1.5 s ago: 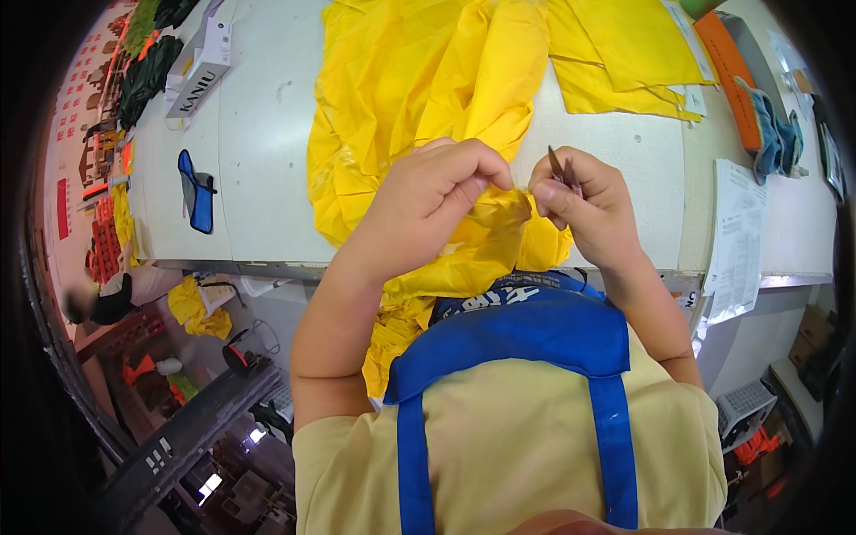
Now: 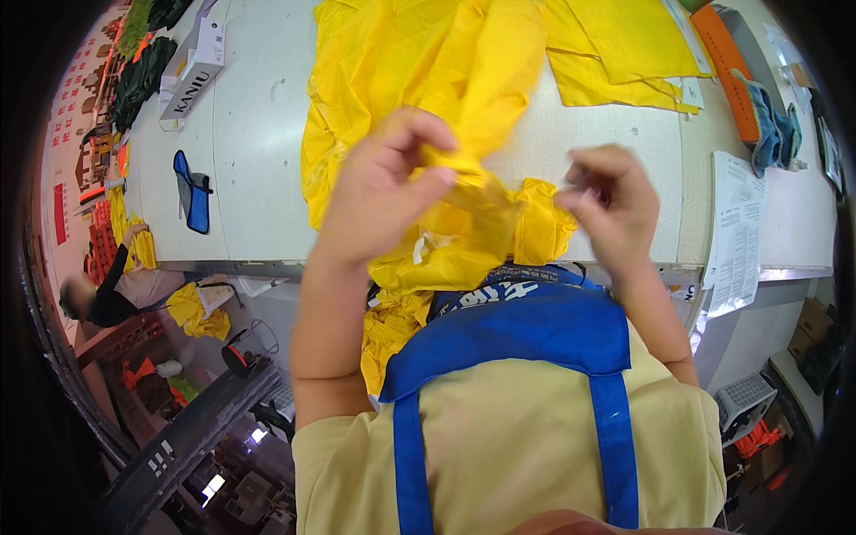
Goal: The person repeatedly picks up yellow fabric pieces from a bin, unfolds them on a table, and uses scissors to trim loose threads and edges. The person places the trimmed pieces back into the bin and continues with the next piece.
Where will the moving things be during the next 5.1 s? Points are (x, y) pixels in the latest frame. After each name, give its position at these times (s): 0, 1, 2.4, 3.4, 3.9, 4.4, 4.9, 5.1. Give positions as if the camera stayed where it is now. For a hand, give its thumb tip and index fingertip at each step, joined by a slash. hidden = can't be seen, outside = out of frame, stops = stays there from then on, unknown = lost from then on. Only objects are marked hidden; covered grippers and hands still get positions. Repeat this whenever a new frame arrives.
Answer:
yellow rain jacket: (428, 100) (434, 139) (398, 181) (393, 174) (392, 175) (396, 166) (426, 131) (369, 143)
thread snips: (583, 191) (581, 199) (537, 230) (518, 255) (505, 273) (545, 196) (527, 211) (467, 277)
left hand: (442, 178)/(437, 145) (397, 60)/(399, 56) (469, 282)/(460, 239) (480, 286)/(478, 246) (488, 288)/(488, 251) (493, 285)/(488, 246) (366, 243)/(364, 236) (274, 175)/(297, 133)
right hand: (561, 179)/(572, 151) (570, 201)/(573, 186) (499, 257)/(500, 246) (522, 267)/(521, 241) (515, 287)/(506, 259) (535, 225)/(530, 195) (501, 250)/(482, 226) (462, 318)/(431, 296)

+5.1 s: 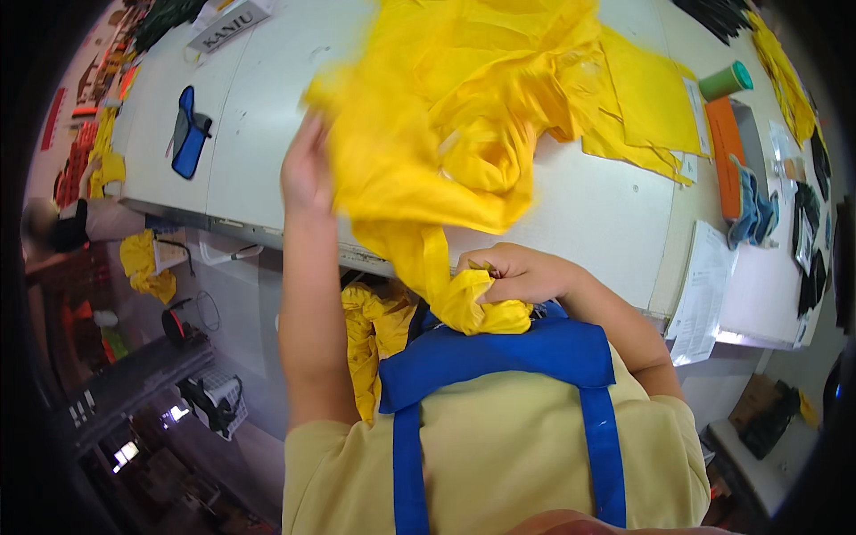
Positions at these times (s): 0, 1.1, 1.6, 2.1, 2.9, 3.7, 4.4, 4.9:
yellow rain jacket: (441, 120) (545, 127) (556, 123) (434, 89) (466, 158) (479, 130) (459, 133) (439, 161)
thread snips: (490, 272) hidden hidden (547, 233) hidden (501, 218) (600, 254) (610, 252)
left hand: (329, 116)/(362, 89) (492, 165)/(472, 154) (477, 113)/(485, 94) (79, 88)/(101, 58) (287, 208)/(276, 196) (457, 43)/(433, 6) (446, 79)/(433, 77) (383, 138)/(401, 119)
right hand: (477, 310)/(446, 285) (740, 287)/(736, 279) (651, 165)/(655, 150) (525, 253)/(556, 215) (644, 331)/(632, 327) (513, 212)/(498, 189) (606, 235)/(586, 214) (612, 257)/(599, 227)

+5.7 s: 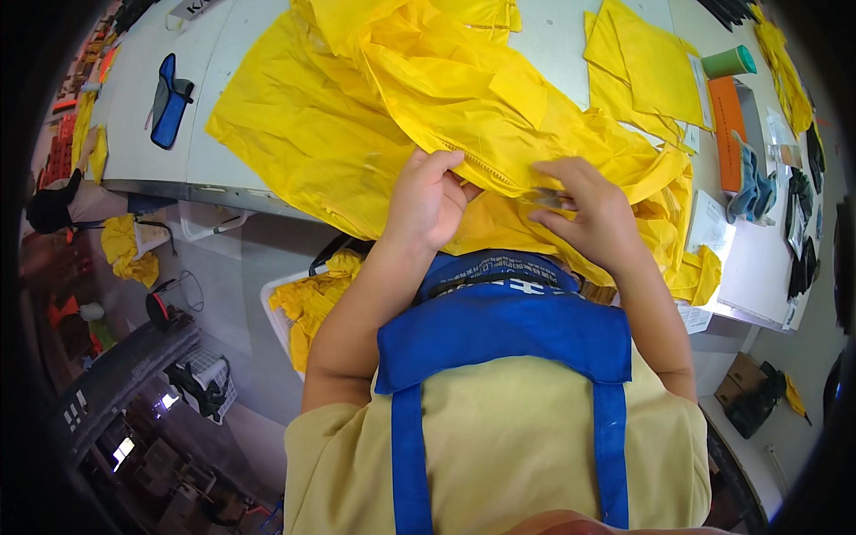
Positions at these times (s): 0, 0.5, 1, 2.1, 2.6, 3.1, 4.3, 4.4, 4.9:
yellow rain jacket: (448, 120) (449, 118) (451, 114) (457, 113) (454, 122) (446, 115) (449, 142) stops
thread snips: (554, 201) (601, 219) (554, 203) (550, 195) (574, 146) (574, 115) (552, 85) (606, 99) (608, 113)
left hand: (457, 151)/(467, 124) (481, 165)/(492, 149) (498, 161)/(504, 147) (498, 160)/(507, 145) (454, 192)/(488, 155) (453, 206)/(479, 160) (453, 271)/(462, 230) stops
right hand: (557, 208)/(550, 183) (560, 211)/(565, 189) (535, 195)/(534, 179) (551, 210)/(565, 184) (536, 158)/(540, 142) (541, 136)/(543, 132) (553, 104)/(550, 101) (588, 112)/(586, 111) (585, 126)/(598, 125)

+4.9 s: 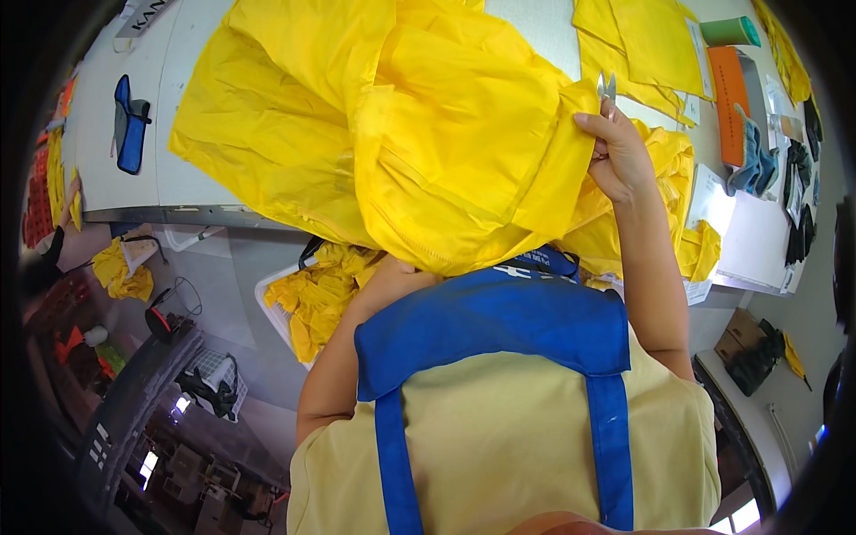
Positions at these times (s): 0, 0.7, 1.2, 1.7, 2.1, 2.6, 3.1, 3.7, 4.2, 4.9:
yellow rain jacket: (428, 140) (434, 130) (428, 132) (426, 133) (420, 127) (431, 132) (432, 124) (441, 123) (434, 114) (440, 128)
thread snips: (607, 96) (563, 200) (572, 165) (538, 189) (598, 101) (642, 180) (576, 221) (559, 172) (587, 193) (527, 225)
left hand: (440, 271)/(445, 228) (482, 201)/(480, 160) (485, 198)/(488, 165) (485, 204)/(480, 151) (470, 222)/(473, 191) (438, 267)/(423, 242) (443, 251)/(408, 197) (498, 178)/(493, 177) (496, 141)/(491, 132) (333, 235)/(321, 230)
right hand: (581, 111)/(595, 110) (537, 205)/(528, 183) (553, 191)/(553, 169) (547, 203)/(544, 173) (573, 101)/(595, 105) (601, 170)/(608, 160) (525, 213)/(547, 203) (554, 190)/(568, 164) (539, 219)/(556, 177) (601, 158)/(593, 157)

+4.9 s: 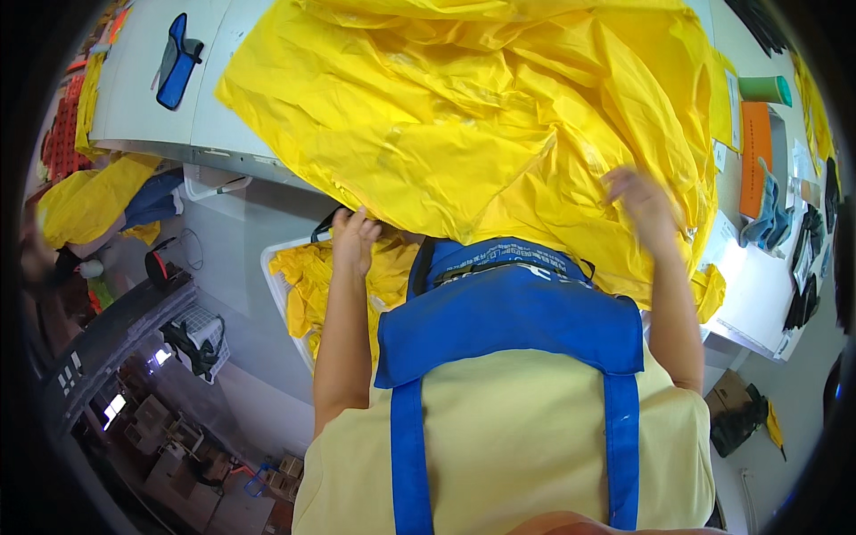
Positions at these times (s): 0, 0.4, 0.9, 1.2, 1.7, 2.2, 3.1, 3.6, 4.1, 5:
yellow rain jacket: (481, 127) (488, 129) (552, 76) (559, 69) (608, 71) (574, 83) (548, 99) (550, 109) (558, 110) (565, 115)
thread snips: (552, 225) (518, 237) (726, 142) (737, 155) (755, 179) (707, 193) (575, 233) (550, 249) (585, 209) (628, 156)
left hand: (358, 206)/(346, 199) (333, 174)/(352, 143) outside (521, 75)/(506, 39) (391, 20)/(388, 1) (394, 15)/(376, 2) (474, 115)/(446, 59) (534, 194)/(548, 149) (576, 139)/(564, 121) (556, 149)/(560, 127)
right hand: (629, 178)/(622, 177) (518, 237)/(531, 219) (712, 157)/(704, 150) (697, 142)/(697, 146) (729, 182)/(722, 163) (607, 169)/(610, 162) (563, 231)/(556, 213) (557, 243)/(547, 226) (571, 205)/(578, 184) (611, 159)/(613, 150)

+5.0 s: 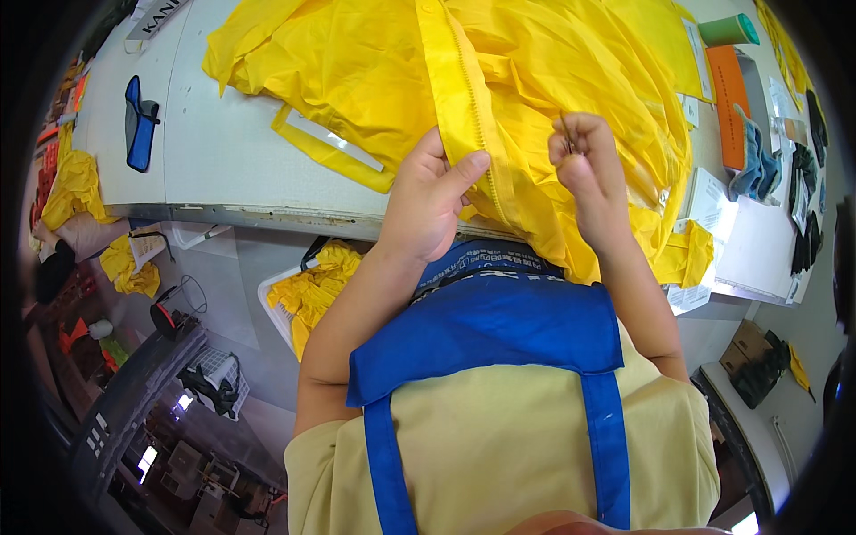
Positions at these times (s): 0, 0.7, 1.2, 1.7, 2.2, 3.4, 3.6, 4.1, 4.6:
yellow rain jacket: (488, 114) (469, 88) (397, 96) (358, 100) (311, 159) (305, 148) (286, 167) (323, 152) (294, 172)
thread snips: (570, 140) (464, 207) outside (506, 234) (281, 138) (302, 129) (307, 113) (304, 129) (297, 138)
left hand: (483, 154)/(487, 128) (369, 184)/(389, 161) (287, 215)/(275, 212) (369, 114)/(351, 97) (312, 183)/(315, 152) (342, 197)/(341, 190) (363, 218)/(366, 210) (351, 195)/(335, 195) (293, 216)/(286, 218)
right hand: (550, 149)/(553, 137) (462, 223)/(433, 191) outside (522, 215)/(493, 200) (299, 137)/(273, 143) (306, 163)/(310, 154) (310, 147)/(311, 140) (307, 160)/(311, 154) (299, 169)/(311, 166)

